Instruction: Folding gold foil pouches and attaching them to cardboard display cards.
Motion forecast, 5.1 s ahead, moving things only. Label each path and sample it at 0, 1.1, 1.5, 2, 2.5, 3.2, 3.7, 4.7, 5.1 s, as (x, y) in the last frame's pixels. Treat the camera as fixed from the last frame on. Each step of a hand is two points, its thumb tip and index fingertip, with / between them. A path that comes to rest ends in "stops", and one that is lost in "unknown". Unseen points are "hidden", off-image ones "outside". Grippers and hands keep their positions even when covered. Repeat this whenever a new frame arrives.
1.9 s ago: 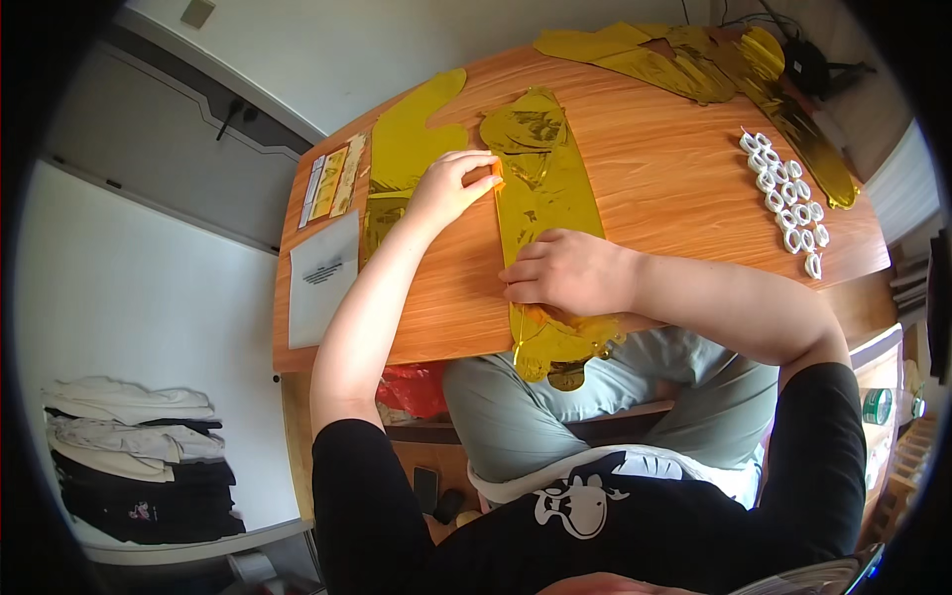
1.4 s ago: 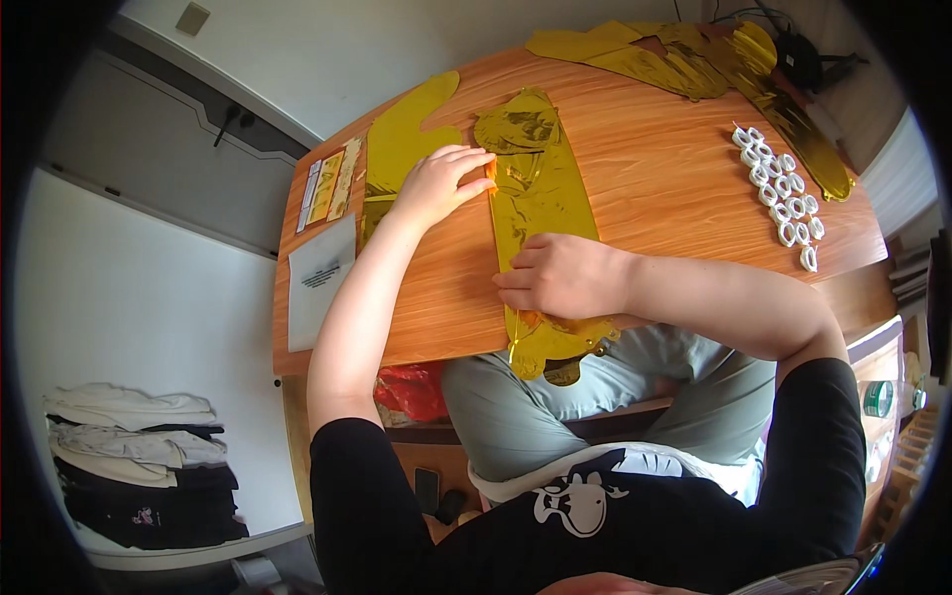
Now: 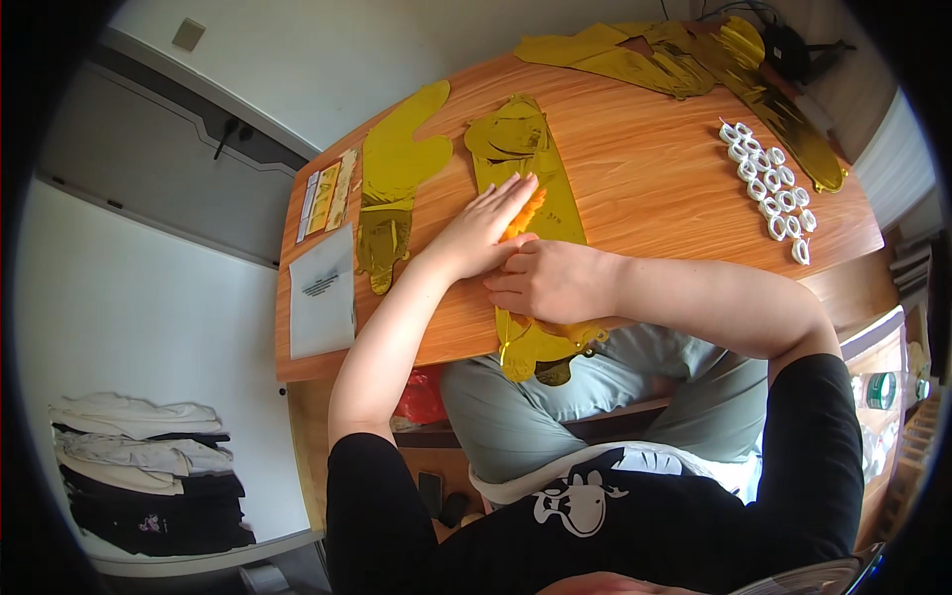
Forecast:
gold foil balloon: (544, 226) (555, 239) (559, 240) (550, 239) (548, 240) (551, 239) (552, 238) (553, 243) (560, 268)
left hand: (527, 233)/(530, 175) (559, 278)/(552, 184) (562, 279)/(563, 186) (568, 286)/(568, 193) (568, 279)/(571, 193) (570, 272)/(569, 191) (568, 273)/(567, 191) (564, 274)/(569, 193) (569, 303)/(581, 223)
right hand: (534, 312)/(500, 293) (562, 182)/(568, 181) (602, 264)/(598, 215) (608, 260)/(588, 223) (581, 283)/(548, 270) (586, 305)/(577, 298) (585, 306)/(572, 255) (615, 256)/(590, 251) (632, 323)/(584, 288)

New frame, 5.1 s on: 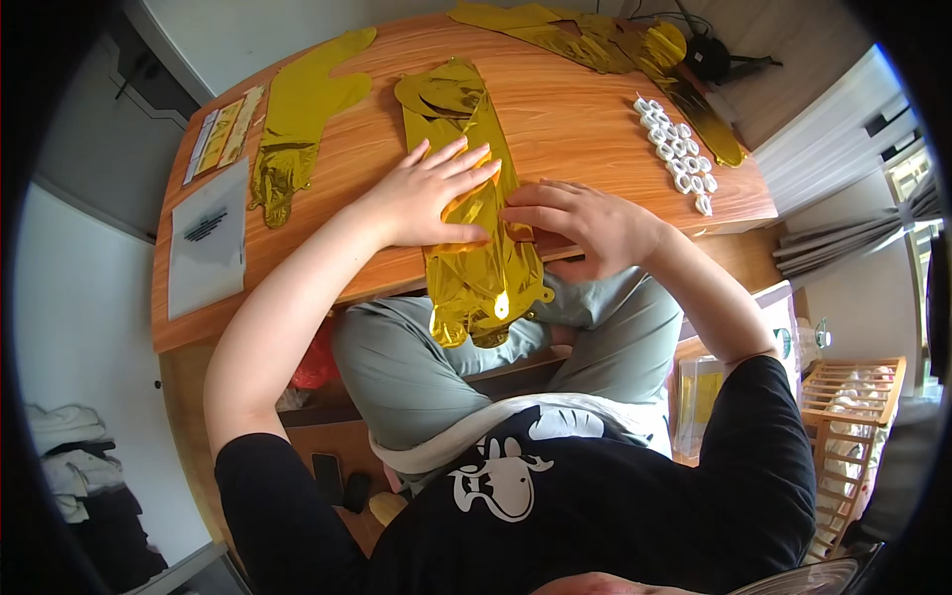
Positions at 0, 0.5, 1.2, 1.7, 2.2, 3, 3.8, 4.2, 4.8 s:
gold foil balloon: (476, 201) (486, 205) (475, 201) (485, 203) (485, 204) (481, 203) (482, 205) (482, 193) (464, 163)
left hand: (479, 240)/(496, 163) (484, 210)/(480, 138) (437, 260)/(494, 218) (435, 260)/(491, 222) (432, 262)/(493, 227) (434, 265)/(493, 234) (441, 268)/(493, 235) (458, 269)/(491, 223) (444, 198)/(446, 191)
right hand: (551, 254)/(506, 215) (535, 255)/(505, 231) (537, 256)/(506, 234) (546, 257)/(527, 232) (544, 259)/(525, 235) (536, 265)/(507, 241) (533, 280)/(505, 261) (536, 262)/(502, 241) (495, 191)/(493, 191)

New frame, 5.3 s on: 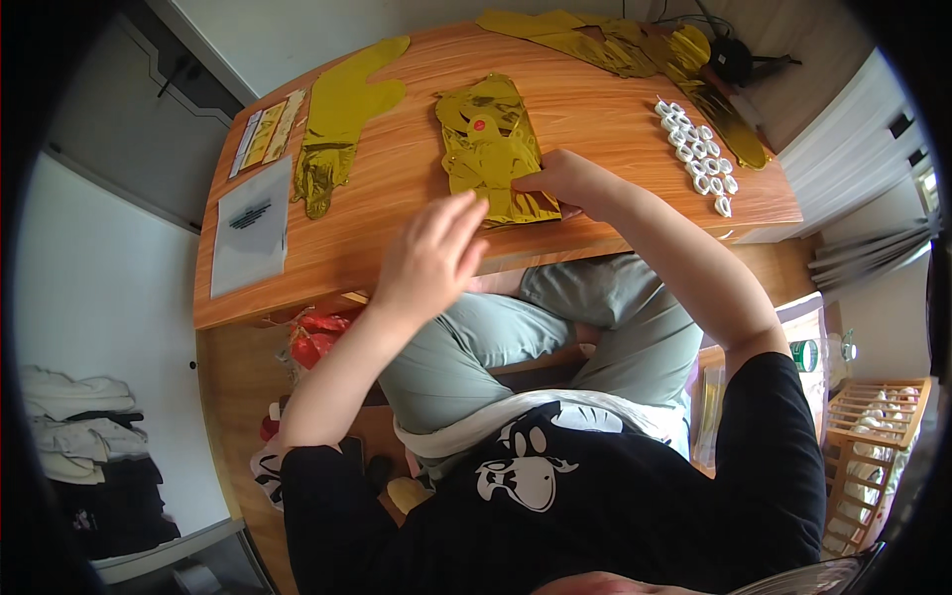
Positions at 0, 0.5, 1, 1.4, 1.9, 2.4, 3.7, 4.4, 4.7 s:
gold foil balloon: (492, 156) (493, 158) (492, 156) (491, 156) (489, 155) (488, 157) (500, 172) (516, 182) (516, 185)
left hand: (478, 241)/(476, 197) (492, 273)/(487, 229) (534, 275)/(523, 216) (534, 273)/(522, 219) (533, 271)/(522, 221) (536, 273)/(534, 226) (536, 273)/(528, 230) (485, 274)/(474, 181) (483, 288)/(480, 178)
right hand: (513, 184)/(518, 191) (513, 182)/(534, 201) (513, 181)/(528, 194) (553, 203)/(553, 166) (556, 211)/(561, 174) (560, 213)/(566, 185) (570, 255)/(571, 244) (567, 248)/(556, 184) (567, 241)/(545, 187)

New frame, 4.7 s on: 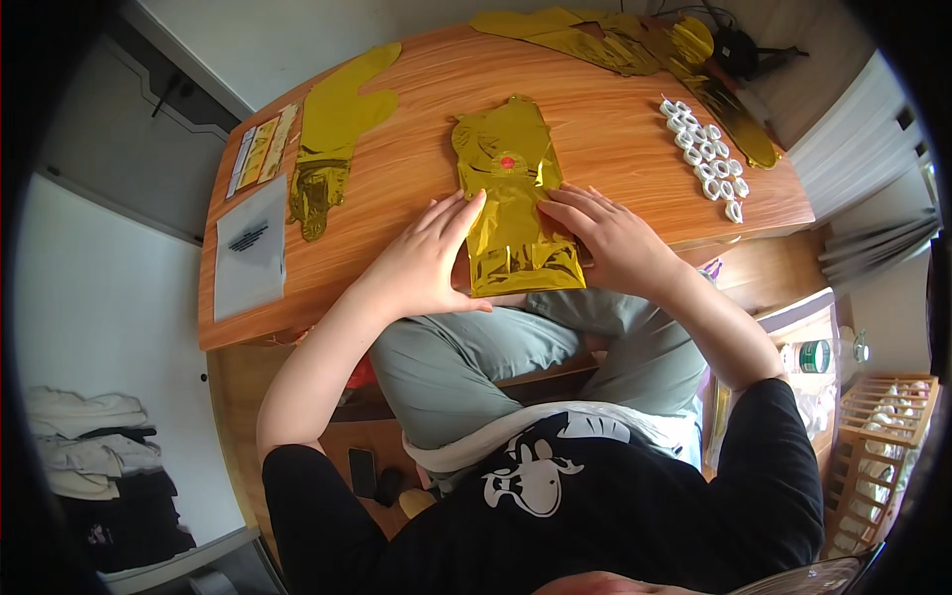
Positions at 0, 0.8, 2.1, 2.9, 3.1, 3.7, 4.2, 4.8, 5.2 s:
gold foil balloon: (516, 198) (510, 216) (510, 227) (510, 228) (511, 227) (510, 229) (507, 212) (495, 177) (493, 175)
left hand: (486, 307)/(478, 192) (459, 284)/(479, 218) (462, 286)/(483, 231) (456, 276)/(483, 231) (461, 274)/(484, 231) (466, 280)/(493, 234) (472, 270)/(488, 233) (466, 235)/(457, 231) (465, 221)/(439, 233)
right hand: (572, 254)/(546, 199) (576, 262)/(543, 220) (577, 263)/(539, 220) (560, 258)/(538, 225) (556, 259)/(533, 224) (558, 259)/(527, 233) (561, 249)/(540, 223) (538, 209)/(564, 216) (531, 194)/(565, 200)

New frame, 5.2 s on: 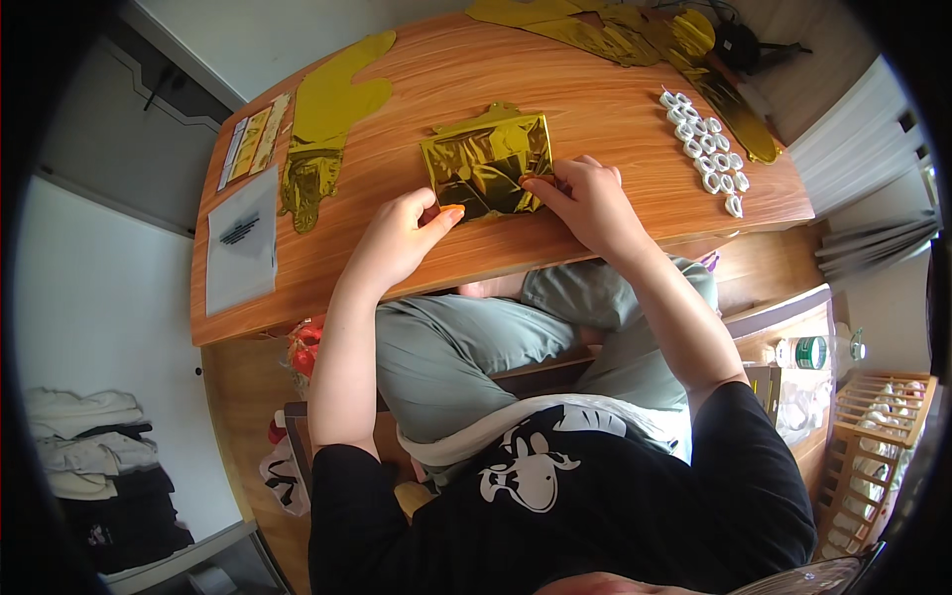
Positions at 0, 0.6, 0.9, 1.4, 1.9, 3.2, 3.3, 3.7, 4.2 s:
left hand: (460, 212)/(432, 225) (458, 203)/(431, 214) (499, 182)/(494, 138) (510, 198)/(510, 148) (510, 207)/(514, 146) (464, 224)/(459, 149) (464, 229)/(457, 148) (459, 200)/(436, 121) (527, 199)/(515, 135)
right hand: (527, 185)/(562, 191) (529, 177)/(552, 159) (528, 175)/(552, 165) (547, 181)/(564, 158) (556, 196)/(564, 169) (536, 212)/(524, 137) stops

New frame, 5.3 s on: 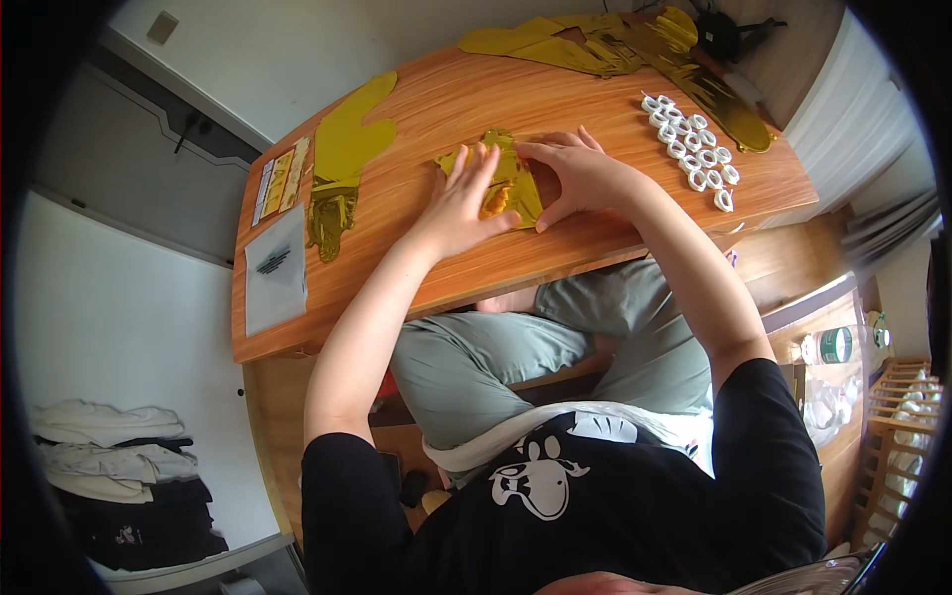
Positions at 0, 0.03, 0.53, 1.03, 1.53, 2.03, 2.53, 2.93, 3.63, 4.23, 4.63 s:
gold foil balloon: (498, 186) (499, 186) (500, 234) (507, 245) (500, 227) (516, 242) stops
left hand: (522, 217)/(498, 145) (519, 218)/(494, 146) (497, 292)/(516, 249) (469, 265)/(471, 228) (481, 194)/(479, 158) (499, 213)/(515, 169) (509, 217)/(516, 174) stops
right hand: (547, 230)/(522, 143) (549, 233)/(523, 145) (573, 299)/(538, 210) (560, 266)/(547, 235) (549, 227)/(543, 171) (556, 192)/(537, 178) (552, 196)/(531, 185) (548, 205)/(528, 194) (547, 206)/(526, 197) (555, 219)/(534, 208) (550, 223)/(538, 212)

